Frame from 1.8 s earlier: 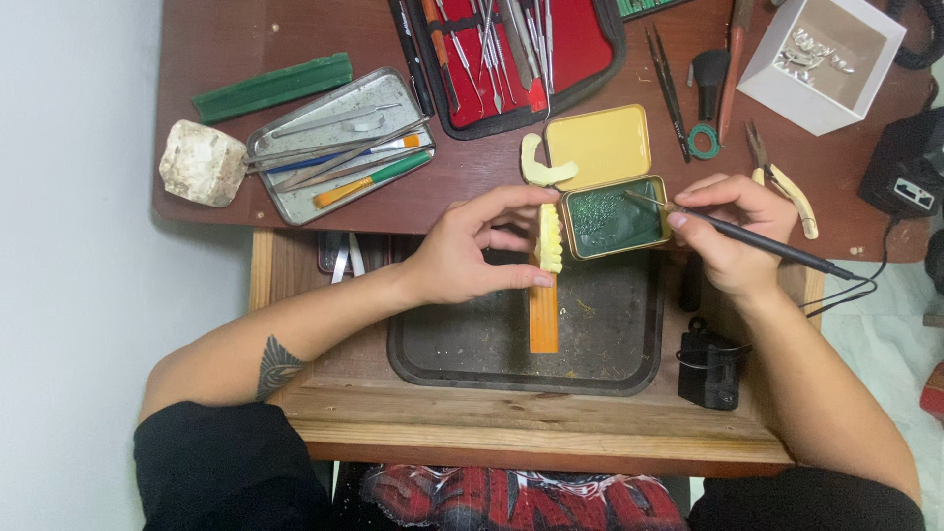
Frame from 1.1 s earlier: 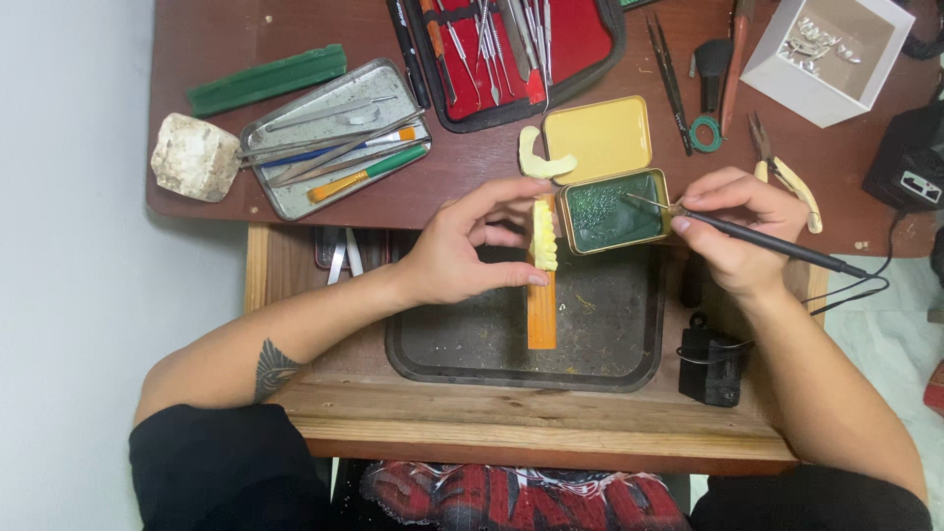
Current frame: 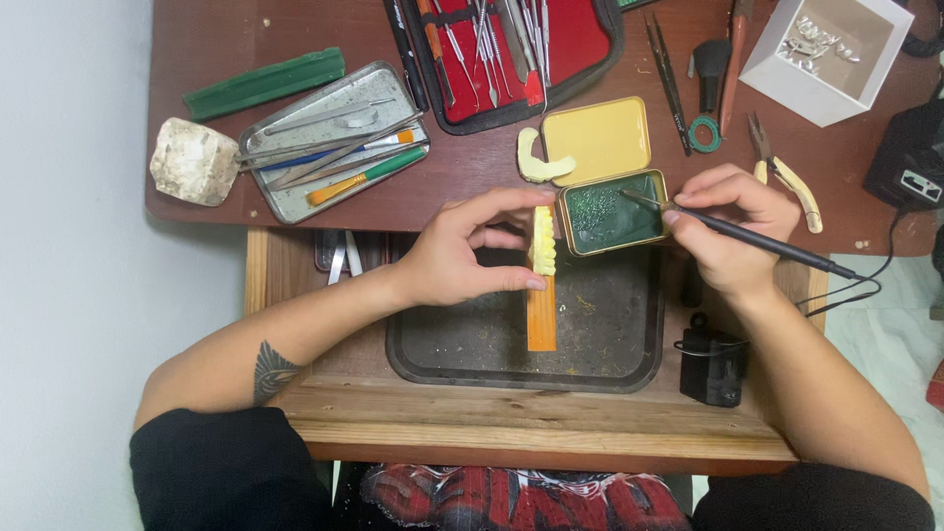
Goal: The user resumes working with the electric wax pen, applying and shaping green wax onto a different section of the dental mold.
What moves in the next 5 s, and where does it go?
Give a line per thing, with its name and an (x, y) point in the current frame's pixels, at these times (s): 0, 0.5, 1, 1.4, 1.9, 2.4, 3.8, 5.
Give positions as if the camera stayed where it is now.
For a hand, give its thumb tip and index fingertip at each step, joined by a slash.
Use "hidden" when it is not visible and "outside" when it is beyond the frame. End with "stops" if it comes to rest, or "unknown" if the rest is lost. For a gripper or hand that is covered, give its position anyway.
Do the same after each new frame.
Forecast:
black electric wax pen: (742, 235) (729, 230) (729, 228) (731, 227) (732, 228) (731, 229) (721, 254) (724, 256)
yellow dental mold: (543, 242) (545, 240) (545, 241) (545, 241) (545, 241) (545, 242) (542, 243) (495, 210)
left hand: (538, 286)/(549, 200) (538, 286)/(549, 200) (537, 287)/(550, 199) (536, 287)/(547, 201) (537, 287)/(550, 199) (537, 287)/(549, 200) (537, 289)/(549, 201) (495, 233)/(515, 165)
right hand: (668, 207)/(685, 207) (649, 203)/(667, 202) (653, 199)/(672, 203) (653, 198)/(673, 201) (653, 201)/(671, 205) (654, 203)/(672, 207) (661, 220)/(684, 205) (661, 223)/(683, 212)

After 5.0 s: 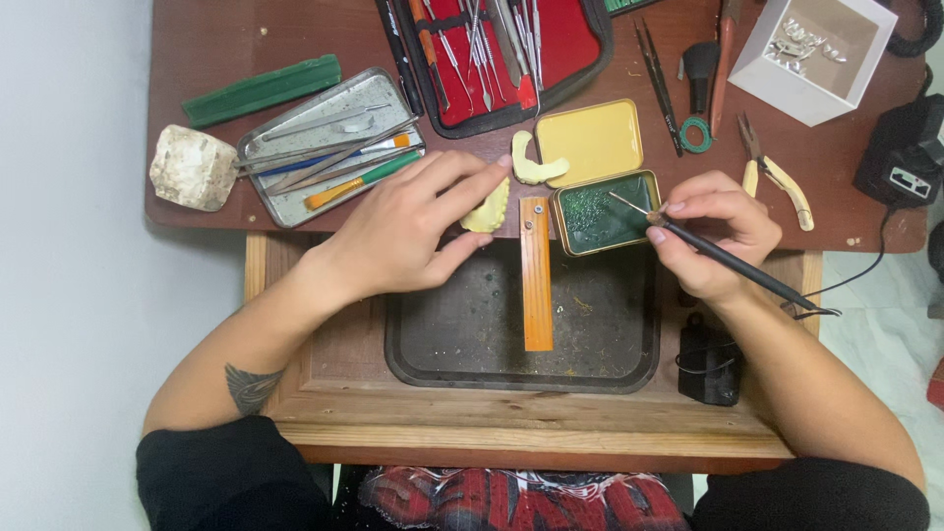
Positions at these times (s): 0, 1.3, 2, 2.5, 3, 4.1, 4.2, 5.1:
black electric wax pen: (715, 254) (694, 407) (670, 404) (665, 392) (663, 376) (645, 386) (653, 388) (643, 389)
yellow dental mold: (488, 211) (464, 207) stops
left hand: (489, 234)/(508, 167) (606, 455)/(643, 361) (591, 430)/(619, 337) (588, 433)/(611, 342) (580, 410)/(607, 326) (577, 331)/(590, 356) (547, 338)/(573, 362) (609, 349)/(593, 357)
right hand: (653, 223)/(675, 212) (622, 360)/(649, 364) (596, 359)/(609, 352) (606, 333)/(598, 343) (599, 329)/(593, 333) (597, 328)/(591, 340) (595, 333)/(583, 349) (596, 334)/(596, 344)

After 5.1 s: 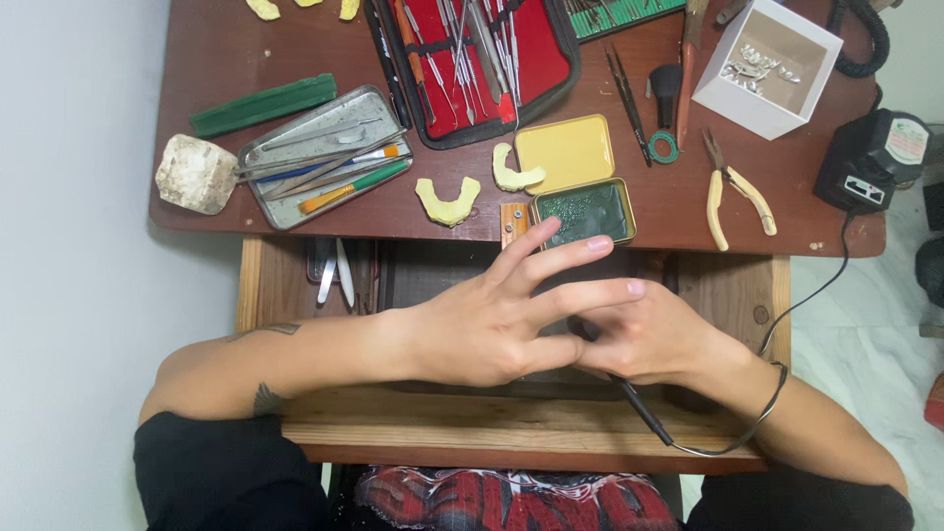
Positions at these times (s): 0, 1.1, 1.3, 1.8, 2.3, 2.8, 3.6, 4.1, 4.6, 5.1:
black electric wax pen: (621, 382) (614, 384) (614, 381) (621, 378) (615, 381) (726, 233) (705, 225) (701, 231) (697, 232) (693, 231)
yellow dental mold: (447, 208) (447, 208) (447, 208) (447, 208) (447, 208) (464, 204) (511, 217) (505, 233) (504, 247) (506, 241)
left hand: (581, 335)/(568, 345) (542, 333)/(551, 341) (539, 334)/(550, 337) (552, 324)/(555, 336) (589, 334)/(579, 343) (463, 250)/(480, 190) (520, 261)/(518, 177) (513, 271)/(506, 193) (508, 283)/(505, 215) (509, 278)/(511, 201)
right hand: (575, 331)/(576, 341) (560, 331)/(563, 342) (565, 333)/(563, 339) (574, 324)/(585, 334) (564, 334)/(555, 330) (654, 232)/(670, 218) (630, 213)/(645, 202) stops

